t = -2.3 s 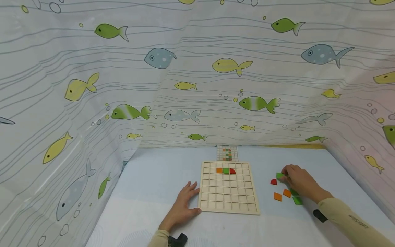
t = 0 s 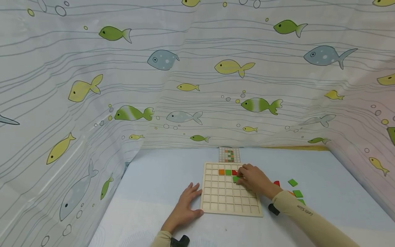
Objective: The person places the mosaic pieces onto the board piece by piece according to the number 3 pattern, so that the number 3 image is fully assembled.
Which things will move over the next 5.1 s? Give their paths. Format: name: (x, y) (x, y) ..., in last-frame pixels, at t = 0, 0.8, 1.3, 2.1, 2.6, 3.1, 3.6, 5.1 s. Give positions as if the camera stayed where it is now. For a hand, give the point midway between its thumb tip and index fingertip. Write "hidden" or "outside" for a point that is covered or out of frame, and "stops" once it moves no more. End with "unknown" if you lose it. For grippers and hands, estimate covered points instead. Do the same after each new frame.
right hand: (235, 182) (234, 180) (234, 180) (235, 181) (235, 180) (238, 176) (261, 174) (285, 196)

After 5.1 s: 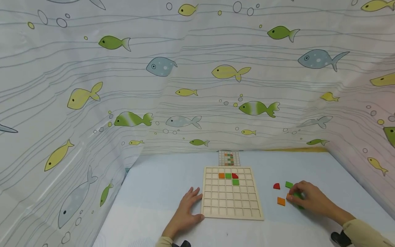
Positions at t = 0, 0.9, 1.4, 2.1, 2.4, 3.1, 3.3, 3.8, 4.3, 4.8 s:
orange square mosaic tile: (290, 197) (291, 198) (290, 197) (279, 190) (269, 190) (247, 187) (244, 186) (238, 187) stops
right hand: (286, 199) (289, 202) (290, 200) (277, 193) (268, 191) (245, 188) (242, 187) (236, 189) stops

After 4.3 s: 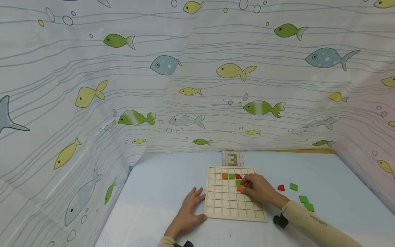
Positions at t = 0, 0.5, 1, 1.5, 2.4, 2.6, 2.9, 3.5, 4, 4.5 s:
right hand: (238, 190) (238, 191) (238, 191) (238, 191) (238, 191) (239, 190) (252, 183) (287, 180) (299, 184) (294, 189)

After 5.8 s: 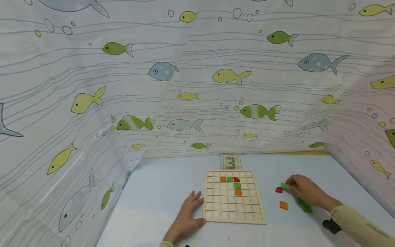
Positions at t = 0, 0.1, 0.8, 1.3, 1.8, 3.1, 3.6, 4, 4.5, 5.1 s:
green square mosaic tile: (285, 186) (282, 186) (266, 187) (254, 188) (245, 187) (232, 193) stops
right hand: (285, 188) (282, 188) (266, 189) (254, 190) (244, 190) (231, 195) stops

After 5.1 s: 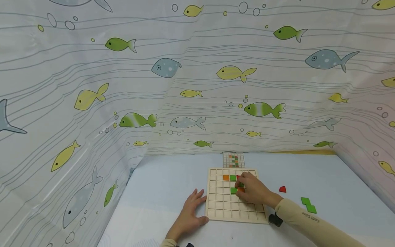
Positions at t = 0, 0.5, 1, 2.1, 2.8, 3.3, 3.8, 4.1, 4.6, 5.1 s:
right hand: (233, 193) (233, 192) (233, 192) (273, 187) (295, 197) (301, 201) (306, 204) (305, 204) (304, 203) (299, 198)

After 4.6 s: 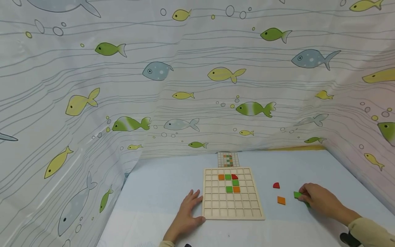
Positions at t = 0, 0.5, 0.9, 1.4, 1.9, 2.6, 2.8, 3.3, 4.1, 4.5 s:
green square mosaic tile: (297, 196) (293, 192) (283, 187) (266, 186) (253, 186) (240, 194) (239, 195) stops
right hand: (297, 198) (292, 194) (283, 191) (265, 188) (252, 188) (239, 196) (238, 197) (235, 198) stops

